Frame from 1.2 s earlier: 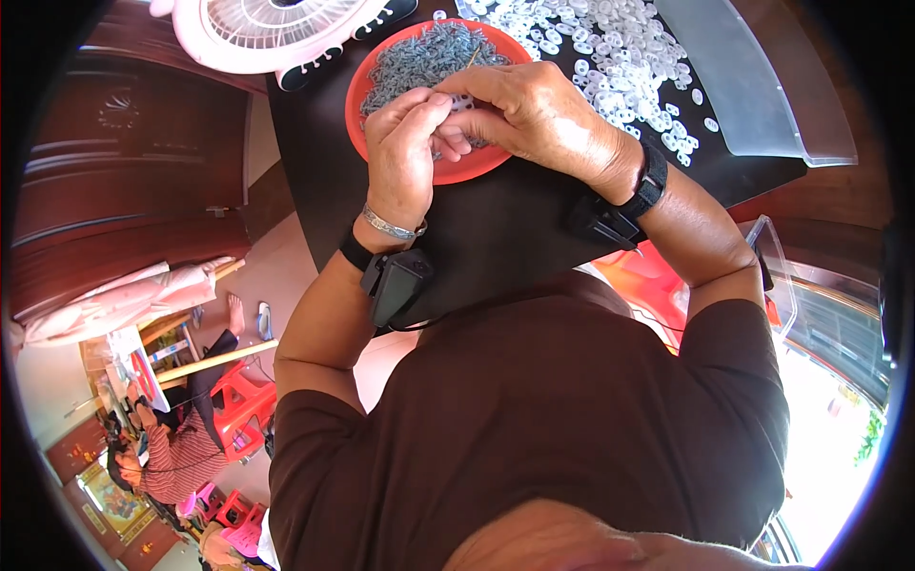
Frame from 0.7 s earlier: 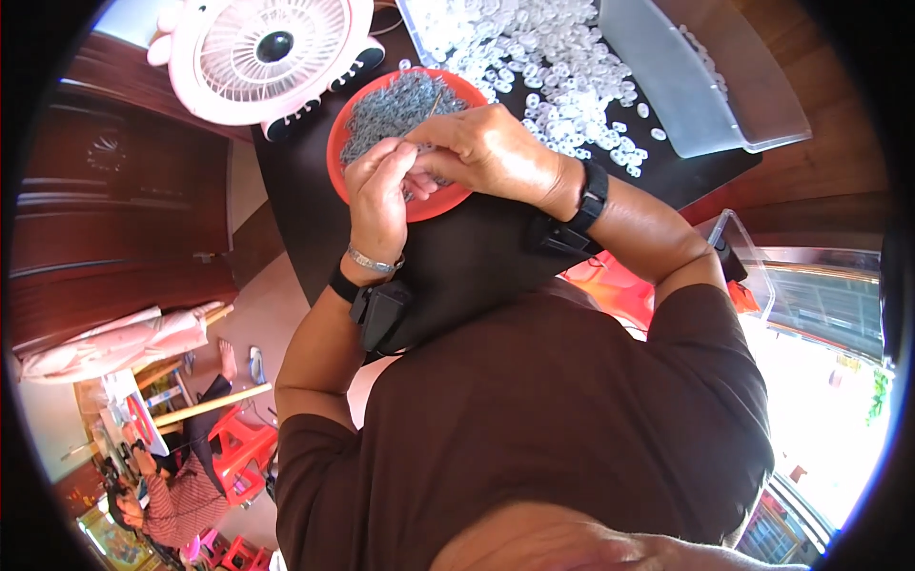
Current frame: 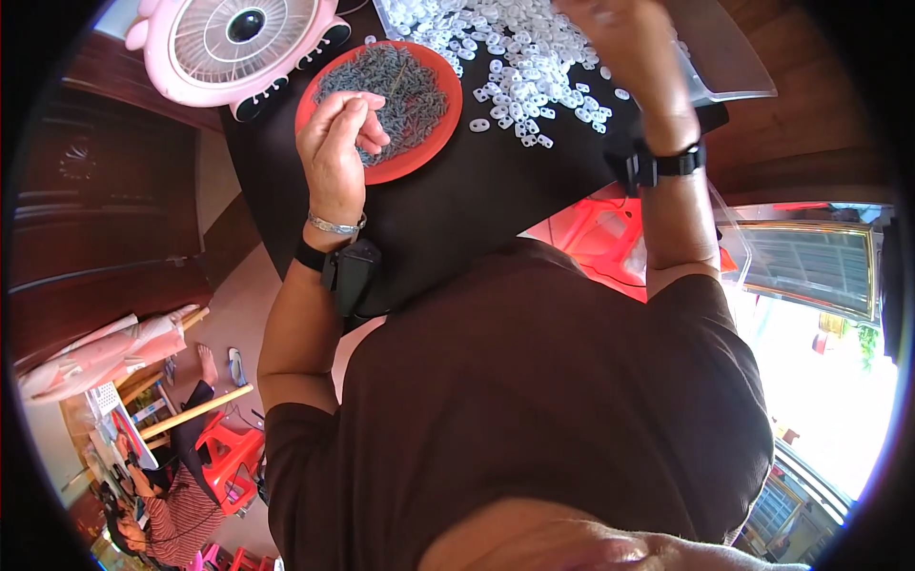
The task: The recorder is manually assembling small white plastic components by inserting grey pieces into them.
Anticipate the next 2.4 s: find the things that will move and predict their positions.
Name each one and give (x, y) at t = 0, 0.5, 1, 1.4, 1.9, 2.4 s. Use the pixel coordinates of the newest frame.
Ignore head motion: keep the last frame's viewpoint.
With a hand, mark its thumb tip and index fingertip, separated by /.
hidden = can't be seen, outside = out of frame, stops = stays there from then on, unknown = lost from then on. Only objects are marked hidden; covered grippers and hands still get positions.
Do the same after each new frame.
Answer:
small white plastic oval piece: hidden hidden (402, 95) (375, 103) (370, 103) (378, 110)
left hand: (356, 99)/(381, 104) (359, 102)/(385, 106) (390, 105)/(405, 109) (367, 105)/(378, 118) (366, 106)/(374, 117) (369, 110)/(379, 123)
right hand: (566, 9)/(580, 2) (491, 76)/(491, 75) (409, 91)/(398, 89) (399, 107)/(395, 99) (400, 116)/(399, 111) (396, 94)/(389, 92)

